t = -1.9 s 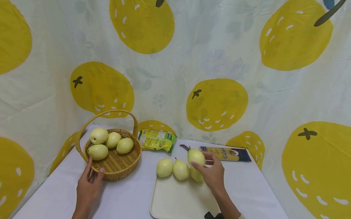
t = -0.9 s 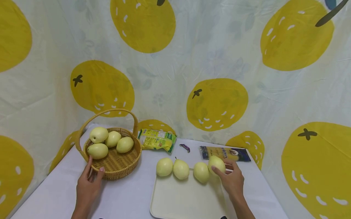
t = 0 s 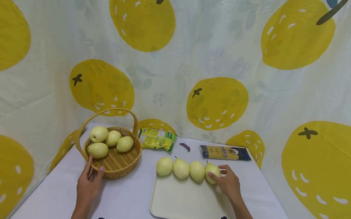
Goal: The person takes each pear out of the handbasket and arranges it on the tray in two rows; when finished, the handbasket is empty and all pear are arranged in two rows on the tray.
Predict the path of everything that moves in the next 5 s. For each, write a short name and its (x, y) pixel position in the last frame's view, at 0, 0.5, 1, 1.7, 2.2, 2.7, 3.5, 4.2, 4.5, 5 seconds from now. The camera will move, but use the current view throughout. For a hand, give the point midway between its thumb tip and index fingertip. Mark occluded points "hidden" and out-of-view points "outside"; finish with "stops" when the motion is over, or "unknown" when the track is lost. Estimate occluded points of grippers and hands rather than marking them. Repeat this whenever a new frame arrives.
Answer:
right hand: (218, 171) (219, 175) (219, 174) (209, 157) (190, 146) (169, 139) (139, 135) (129, 137) (124, 139) (124, 140)

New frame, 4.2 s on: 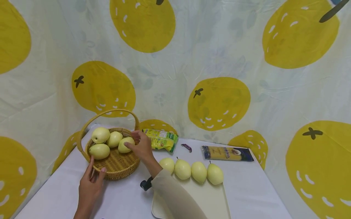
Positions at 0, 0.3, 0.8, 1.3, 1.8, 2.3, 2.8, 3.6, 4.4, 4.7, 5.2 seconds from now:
pale yellow pear: (126, 145) (126, 145) (125, 145) (121, 151) (120, 154) (120, 155) (119, 152) (124, 150) (135, 154) (142, 158) (154, 165)
right hand: (130, 138) (125, 140) (125, 141) (121, 148) (120, 152) (119, 154) (118, 151) (125, 150) (138, 154) (145, 159) (158, 166)

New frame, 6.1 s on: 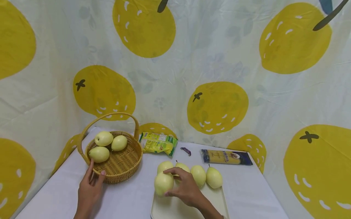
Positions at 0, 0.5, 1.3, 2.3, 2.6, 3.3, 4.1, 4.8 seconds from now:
pale yellow pear: (164, 183) (166, 191) (160, 193) (167, 184) stops
right hand: (167, 185) (169, 193) (163, 193) (157, 176) (143, 169) (121, 152) (120, 141) (121, 143)

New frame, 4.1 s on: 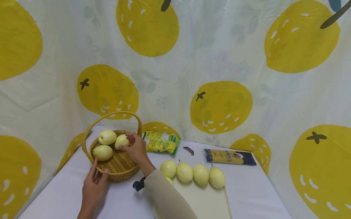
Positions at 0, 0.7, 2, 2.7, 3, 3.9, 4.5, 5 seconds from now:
pale yellow pear: (122, 142) (122, 142) (122, 152) (119, 152) (118, 151) (130, 150) (147, 158) (167, 169)
right hand: (123, 140) (124, 142) (122, 150) (118, 150) (117, 148) (130, 149) (148, 158) (169, 167)

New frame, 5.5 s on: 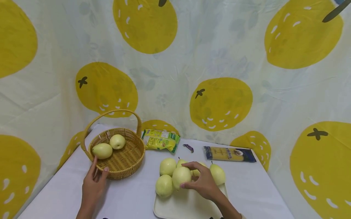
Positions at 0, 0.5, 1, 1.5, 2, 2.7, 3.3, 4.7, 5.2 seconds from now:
pale yellow pear: (182, 178) (183, 187) stops
pale yellow pear: (117, 142) (117, 142) (117, 142) (117, 142) (117, 142) (117, 142) (117, 141) (119, 150) (119, 156)
right hand: (184, 176) (185, 186) (185, 186) (187, 178) (166, 161) (129, 143) (120, 139) (118, 148) (117, 155)

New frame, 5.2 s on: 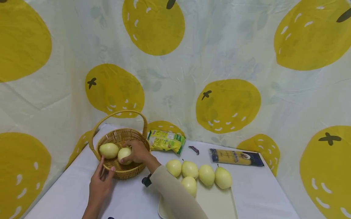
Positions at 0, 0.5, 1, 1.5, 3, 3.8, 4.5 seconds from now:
pale yellow pear: (125, 156) (125, 154) (136, 159) (159, 168) (206, 191) (209, 196) (209, 195)
right hand: (123, 155) (122, 154) (135, 158) (159, 168) (206, 190) (208, 191) (206, 185)

